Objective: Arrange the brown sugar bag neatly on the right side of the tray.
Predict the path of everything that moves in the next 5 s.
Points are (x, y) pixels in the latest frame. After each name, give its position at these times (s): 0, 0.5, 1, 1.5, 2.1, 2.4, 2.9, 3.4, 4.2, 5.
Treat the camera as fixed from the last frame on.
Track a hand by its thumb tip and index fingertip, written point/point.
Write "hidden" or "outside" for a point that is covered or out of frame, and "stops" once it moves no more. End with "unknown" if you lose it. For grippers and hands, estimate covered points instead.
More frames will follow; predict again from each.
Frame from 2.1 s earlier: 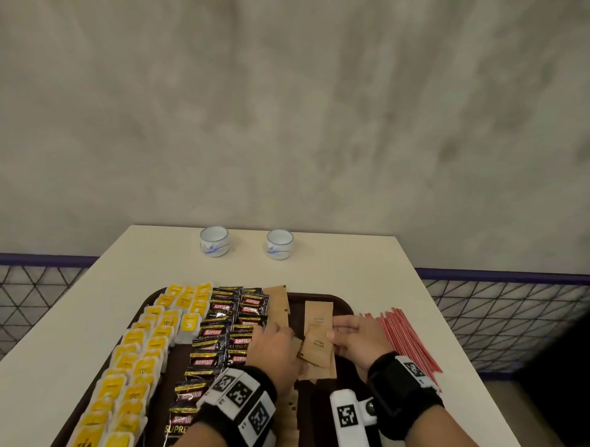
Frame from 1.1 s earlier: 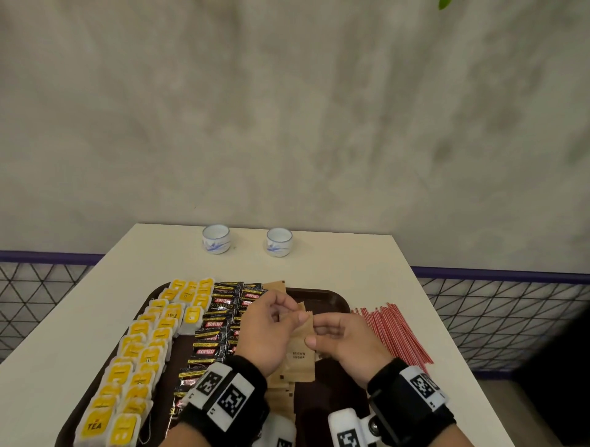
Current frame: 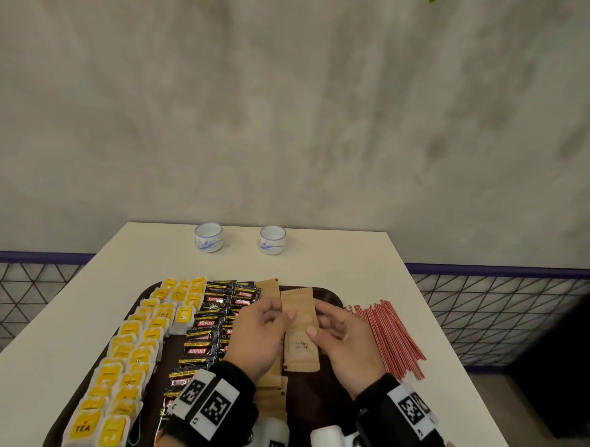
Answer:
stack of brown sugar packets: (300, 329) (300, 332) (305, 312) (293, 303) (294, 306) stops
left hand: (294, 309)/(298, 309) (291, 314)/(293, 306) (280, 277)/(271, 267) (209, 276)/(205, 267) (207, 279)/(205, 272) (200, 282)/(200, 274) (192, 288)/(194, 282) (184, 314)/(188, 307) outside outside
right hand: (308, 329)/(306, 301) (308, 332)/(302, 311) (309, 316)/(307, 309) (304, 303)/(303, 304) (312, 307)/(311, 303) (304, 305)/(305, 301) (312, 312)/(311, 302) (318, 293)/(325, 286) outside outside

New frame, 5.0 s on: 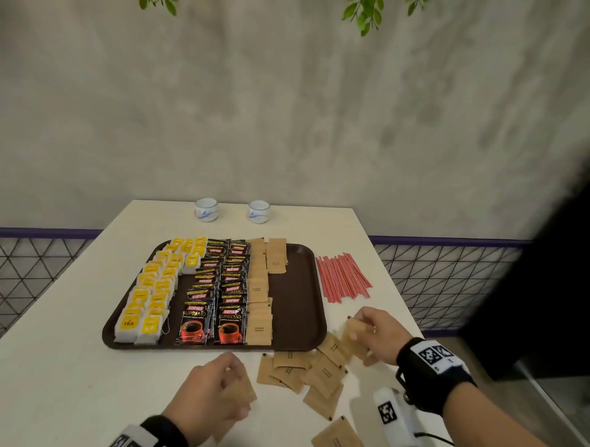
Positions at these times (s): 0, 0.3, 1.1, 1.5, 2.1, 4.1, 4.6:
bunch of brown sugar packets: (238, 395) (240, 388) (268, 334) (280, 330) (288, 308) (257, 301) (255, 293)
fanned bunch of brown sugar packets: (357, 337) (335, 342) (312, 303) (283, 300) (292, 296) hidden hidden
brown sugar packet: hidden hidden hidden hidden hidden (334, 416) (292, 263)
left hand: (248, 411)/(248, 382) (248, 384)/(254, 373) (265, 324)/(264, 326) (276, 328)/(276, 307) (276, 309)/(283, 290) (249, 292)/(251, 290) (250, 279)/(249, 279)
right hand: (355, 335)/(353, 331) (330, 354)/(331, 326) (306, 308)/(307, 291) (280, 303)/(282, 286) (288, 296)/(287, 285) (326, 397)/(331, 406) (295, 270)/(290, 263)

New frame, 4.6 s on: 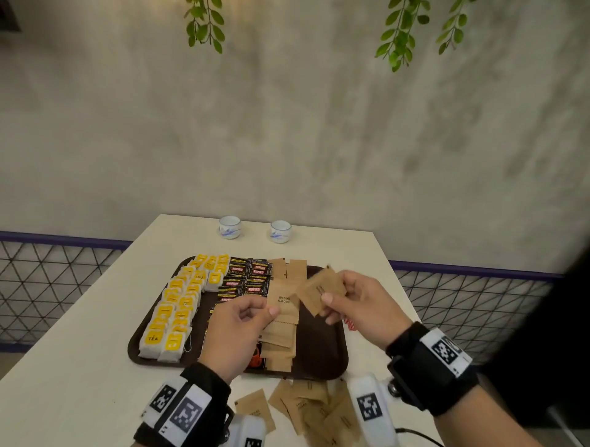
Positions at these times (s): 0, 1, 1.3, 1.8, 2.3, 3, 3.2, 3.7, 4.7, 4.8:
bunch of brown sugar packets: (280, 318) (286, 329) (280, 340) (292, 350) (304, 348) (306, 331) (313, 318) (307, 297) (300, 300) (300, 301)
brown sugar packet: (320, 290) (290, 308) (284, 317) (297, 326) hidden hidden hidden hidden hidden hidden
brown sugar packet: hidden hidden (343, 405) (349, 355) (309, 318) (308, 305) (313, 295) (307, 284) (298, 287) (298, 287)
left hand: (278, 305)/(276, 304) (281, 321)/(284, 328) (274, 330)/(278, 336) (288, 337)/(292, 345) (299, 341)/(301, 352) (303, 323)/(305, 330) (310, 309)/(309, 312) (303, 298)/(291, 284) (288, 286)/(285, 280) (287, 286)/(283, 281)
right hand: (322, 298)/(318, 291) (310, 300)/(309, 283) (338, 437)/(335, 409) (344, 348)/(340, 349) (313, 310)/(314, 314) (313, 322)/(308, 317) (316, 310)/(312, 305) (307, 294)/(304, 293) (307, 285)/(307, 293) (311, 290)/(312, 292)

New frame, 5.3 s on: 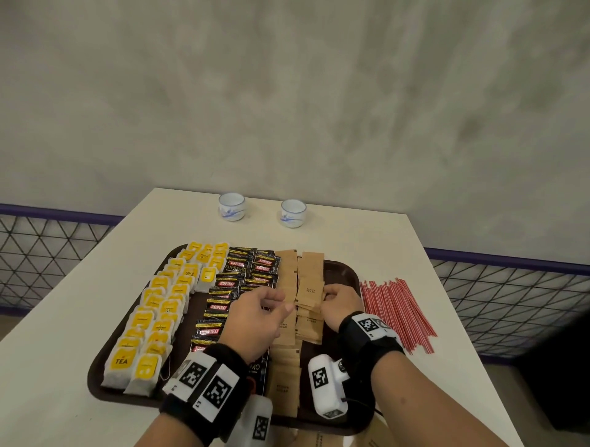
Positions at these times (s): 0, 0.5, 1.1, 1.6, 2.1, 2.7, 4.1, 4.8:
left hand: (291, 301)/(287, 293) (305, 339)/(318, 339) (307, 341)/(311, 346) (307, 339)/(315, 343) (289, 329)/(308, 313) (257, 342)/(271, 322) outside outside
right hand: (324, 301)/(320, 294) (318, 300)/(322, 281) (308, 295)/(319, 284) (310, 289)/(321, 285) (306, 295)/(323, 283) (298, 289)/(310, 269) outside outside

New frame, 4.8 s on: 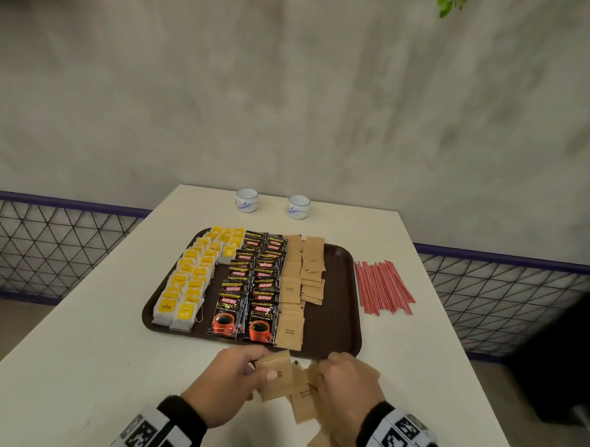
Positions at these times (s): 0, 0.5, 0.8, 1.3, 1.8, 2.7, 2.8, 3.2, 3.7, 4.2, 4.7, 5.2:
small stack of brown sugar packets: (277, 375) (284, 372) (306, 360) (316, 327) (316, 288) (316, 307) (317, 308) (317, 307) (315, 310) (313, 299) (312, 296) (312, 294)
left hand: (274, 372)/(280, 375) (286, 366)/(291, 363) (301, 360)/(299, 354) (313, 319)/(302, 308) (250, 313)/(243, 306) (242, 332)/(240, 326) (242, 333)/(240, 327) (248, 334)/(247, 328) (273, 325)/(273, 319) (324, 361)/(324, 351) (328, 347)/(323, 352) (324, 317)/(334, 308)
right hand: (318, 373)/(315, 372) (317, 384)/(311, 377) (331, 355)/(321, 357) (312, 321)/(323, 329) (318, 285)/(329, 287) (322, 308)/(330, 286) (323, 309)/(329, 287) (321, 293)/(328, 283) (328, 293)/(324, 281) (318, 290)/(308, 291) (320, 287)/(313, 289) (317, 281)/(314, 279)

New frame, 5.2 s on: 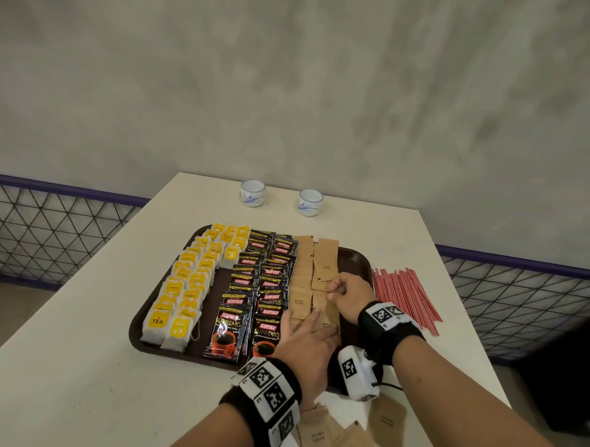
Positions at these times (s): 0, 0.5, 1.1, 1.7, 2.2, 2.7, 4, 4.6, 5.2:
brown sugar packet: (386, 420) (386, 420) (382, 422) (372, 360) (334, 339) (339, 339) (339, 339) hidden hidden
brown sugar packet: hidden (315, 432) (323, 443) (305, 417) (322, 369) (335, 358) (336, 380) (336, 380) hidden
brown sugar packet: hidden hidden outside outside outside outside outside (345, 385) (345, 403)
brown sugar packet: hidden hidden outside outside outside outside (327, 444) outside outside
left hand: (342, 346)/(351, 330) (276, 352)/(293, 329) (339, 443)/(311, 404) (315, 421)/(304, 392) (316, 356)/(322, 345) (330, 341)/(329, 328) (319, 441)/(306, 393) outside/(317, 401) outside/(317, 401)
right hand: (330, 295)/(328, 293) (373, 351)/(377, 340) (378, 437)/(393, 413) (373, 354)/(367, 339) (340, 335)/(345, 321) (352, 337)/(351, 326) (373, 357)/(368, 366) (336, 338)/(326, 333) (347, 346)/(330, 345)

